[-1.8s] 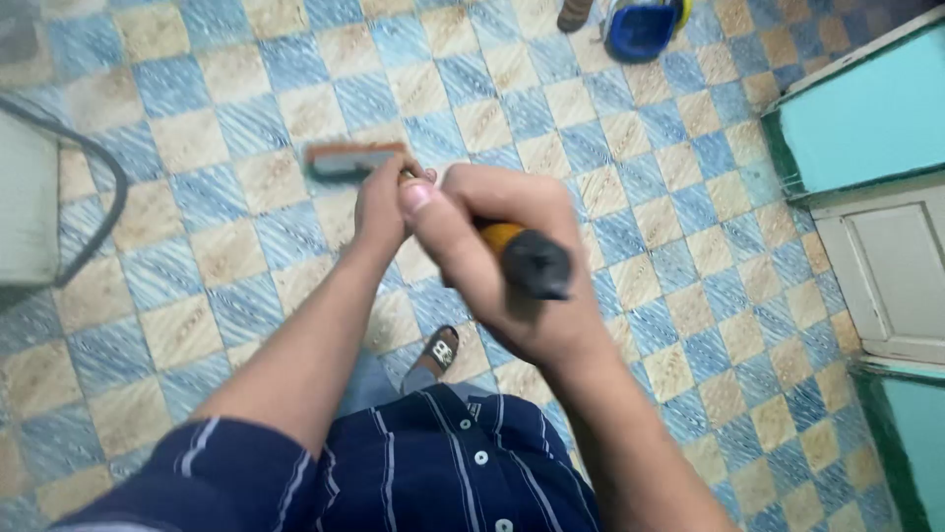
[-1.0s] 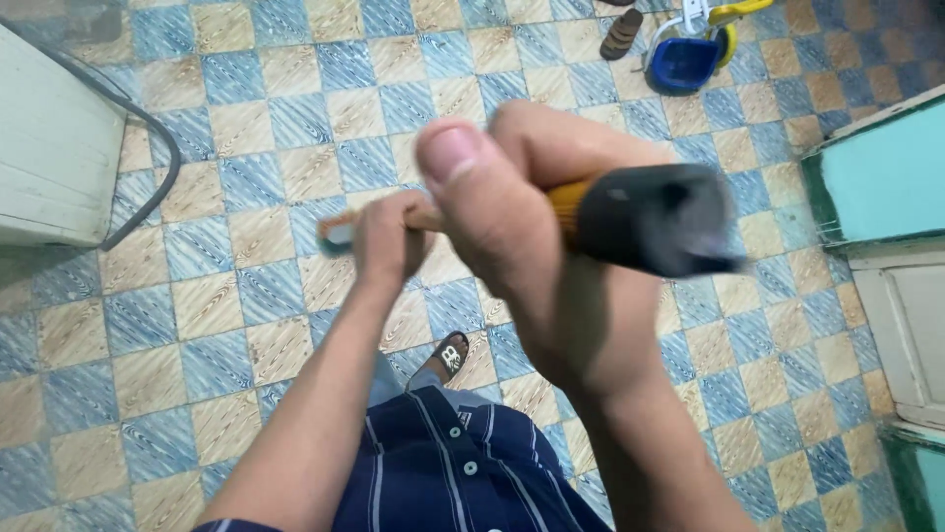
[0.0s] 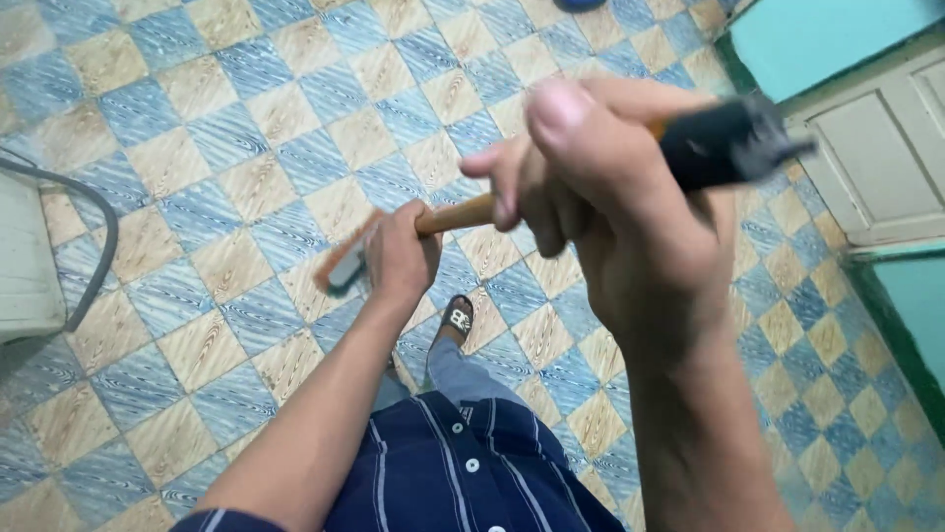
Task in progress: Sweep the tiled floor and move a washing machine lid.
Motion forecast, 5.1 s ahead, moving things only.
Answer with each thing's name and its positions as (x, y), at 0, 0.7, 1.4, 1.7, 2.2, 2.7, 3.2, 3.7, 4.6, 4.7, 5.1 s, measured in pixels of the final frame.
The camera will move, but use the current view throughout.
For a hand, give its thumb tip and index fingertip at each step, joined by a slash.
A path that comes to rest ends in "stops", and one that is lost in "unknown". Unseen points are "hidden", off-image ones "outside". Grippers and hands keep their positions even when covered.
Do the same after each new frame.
broom with wood-grain handle: (440, 220) (444, 282) (413, 336) (490, 359) (623, 347) (578, 342) (566, 453) (491, 456) (504, 429) (521, 413) (586, 409)
left hand: (443, 215)/(427, 231) (451, 269)/(453, 266) (388, 273)/(384, 290) (443, 318)/(438, 325) (526, 312)/(537, 291) (516, 311)/(513, 298) (522, 351)/(518, 349) (464, 370)/(467, 363) (467, 347)/(454, 340) (478, 363)/(468, 345) (520, 353)/(508, 347)
right hand: (564, 130)/(550, 224) (464, 269)/(464, 339) (571, 434)/(558, 464) (650, 424)/(659, 439) (926, 477)/(912, 490) (750, 491)/(748, 511) outside outside outside outside outside

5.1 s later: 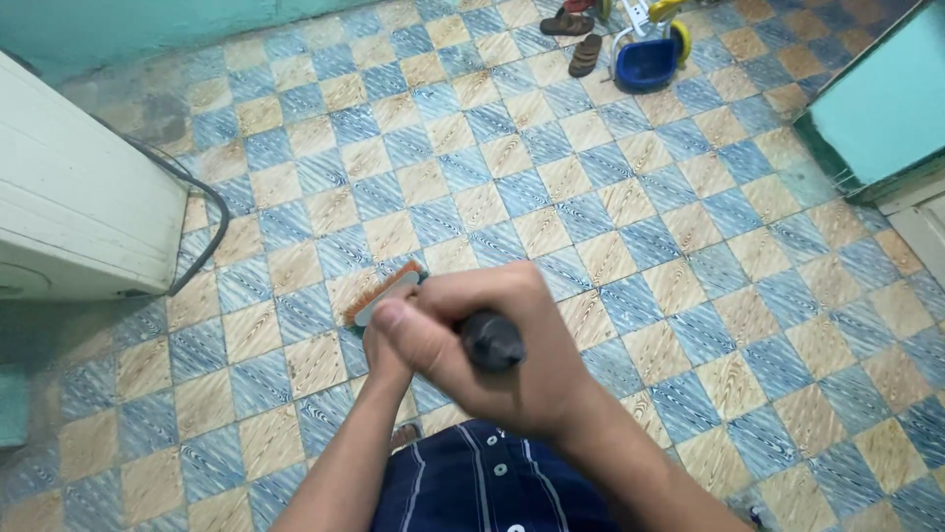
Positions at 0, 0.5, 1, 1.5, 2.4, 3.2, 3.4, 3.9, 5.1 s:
broom with wood-grain handle: (406, 293) (409, 310) (462, 307) (433, 346) (303, 465) (407, 430) (432, 425) (470, 483) outside
left hand: (428, 301)/(425, 299) (393, 301)/(396, 293) (461, 339)/(457, 328) (418, 317)/(421, 311) (368, 422)/(367, 394) (423, 375)/(431, 373) (455, 389)/(454, 381) (471, 418)/(470, 421) outside
right hand: (389, 315)/(420, 361) (428, 343)/(463, 376) (517, 353)/(512, 399) (456, 458)/(489, 498) outside outside outside outside unknown

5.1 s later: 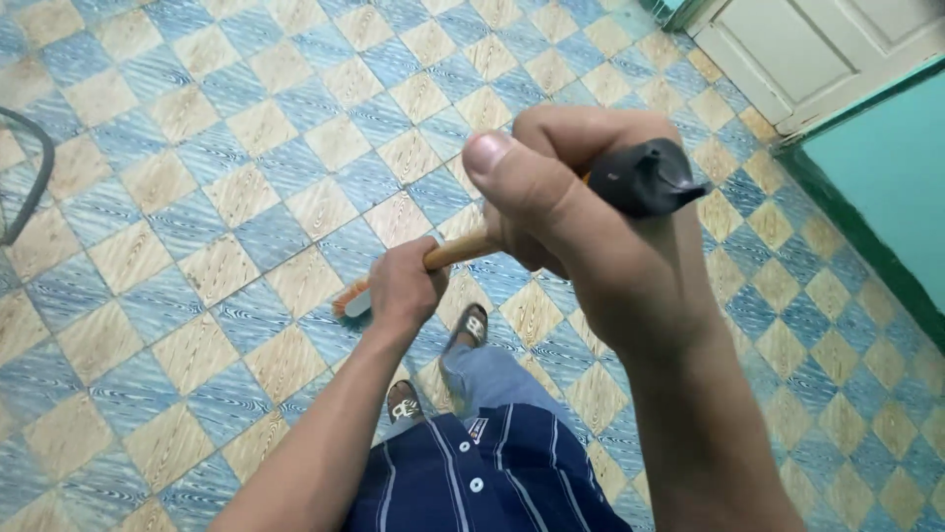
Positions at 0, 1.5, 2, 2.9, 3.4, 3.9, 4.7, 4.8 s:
broom with wood-grain handle: (446, 254) (608, 212) (663, 273) (582, 392) (826, 340) (743, 338) (729, 507) (706, 519)
left hand: (445, 259)/(438, 262) (547, 221)/(537, 217) (598, 277)/(588, 279) (519, 364)/(511, 355) (680, 314)/(679, 306) (660, 306)/(646, 295) (605, 437)/(595, 438) (597, 454)/(592, 456)
right hand: (491, 162)/(549, 248) (832, 172)/(807, 225) (924, 179)/(889, 256) (771, 428)/(764, 446) outside outside outside outside

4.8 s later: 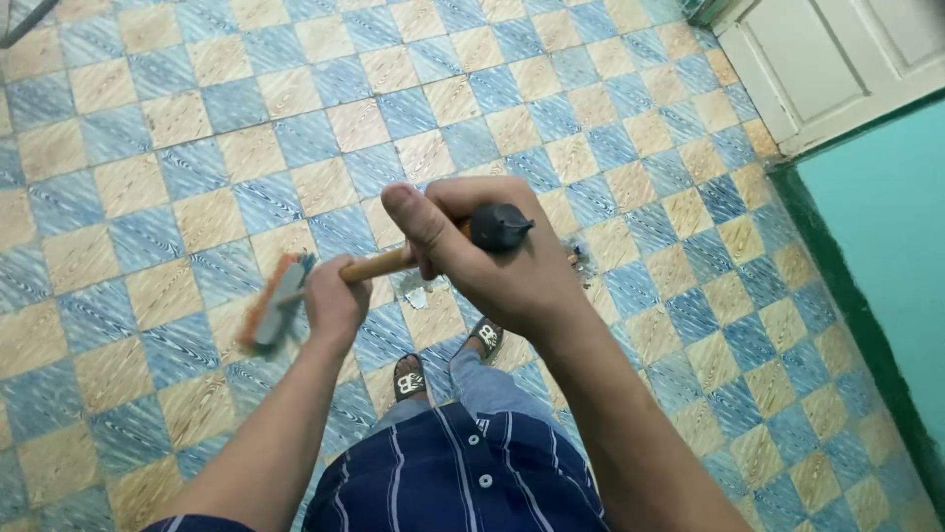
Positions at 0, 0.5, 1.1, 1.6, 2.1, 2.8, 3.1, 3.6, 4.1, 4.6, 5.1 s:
broom with wood-grain handle: (366, 267) (503, 239) (504, 212) (654, 207) (473, 316) (743, 174) (805, 119) (745, 152) (822, 131) (779, 182) (899, 96)
left hand: (363, 267)/(361, 270) (494, 240)/(479, 252) (495, 212)/(480, 219) (570, 224)/(560, 233) (430, 300)/(417, 304) (651, 196)/(649, 191) (681, 158)/(679, 149) (673, 159)/(669, 168) (686, 173)/(682, 189) (680, 216)/(668, 207) (756, 155)/(760, 122)
right hand: (393, 205)/(426, 269) (639, 97)/(639, 202) (676, 155)/(691, 210) outside/(929, 146) (657, 330)/(654, 353) outside outside outside outside outside outside

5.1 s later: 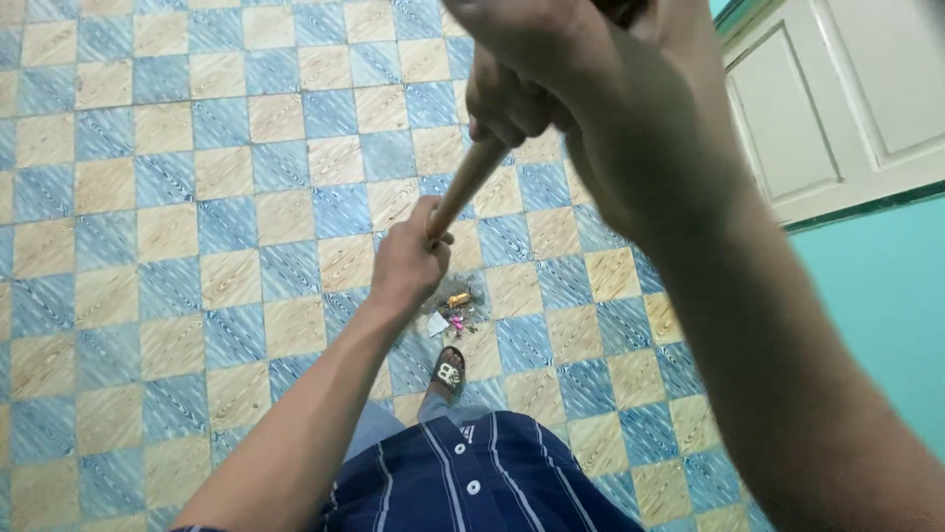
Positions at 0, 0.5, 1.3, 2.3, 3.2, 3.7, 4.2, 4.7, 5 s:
broom with wood-grain handle: (447, 211) (441, 260) (387, 251) (381, 160) outside outside outside outside outside
left hand: (439, 242)/(448, 204) (423, 273)/(413, 223) (365, 220)/(342, 196) (335, 138)/(341, 131) outside outside outside outside outside
right hand: (513, 42)/(511, 97) (444, 186)/(496, 257) (314, 267)/(343, 285) outside outside outside outside outside outside

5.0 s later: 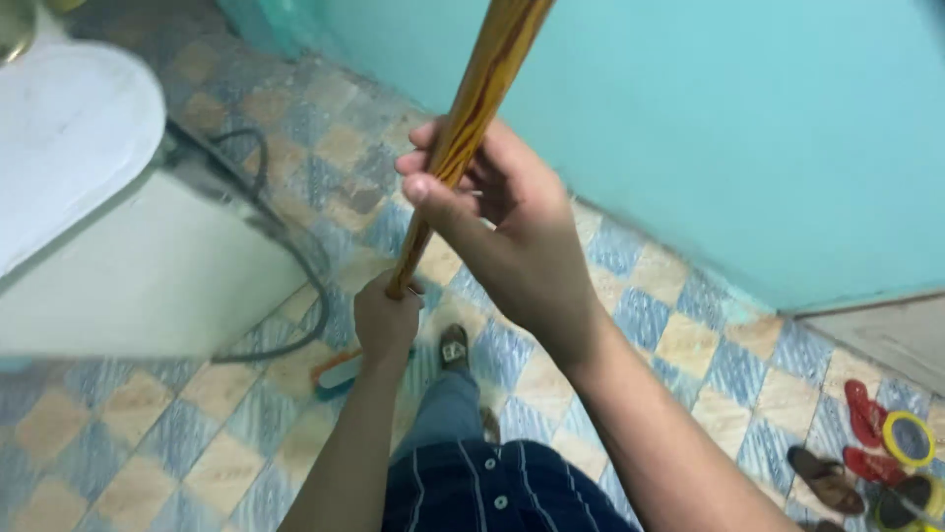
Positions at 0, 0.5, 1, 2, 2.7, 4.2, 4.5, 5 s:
broom with wood-grain handle: (416, 244) (511, 127) (540, 122) (554, 159) stops
left hand: (416, 298)/(416, 292) (529, 88)/(535, 93) (580, 57)/(587, 59) (561, 26)/(553, 4) (318, 167)/(302, 151) outside outside outside
right hand: (414, 189)/(418, 140) outside outside (599, 31)/(589, 32) (403, 118)/(385, 109) outside outside (18, 215)/(49, 179)

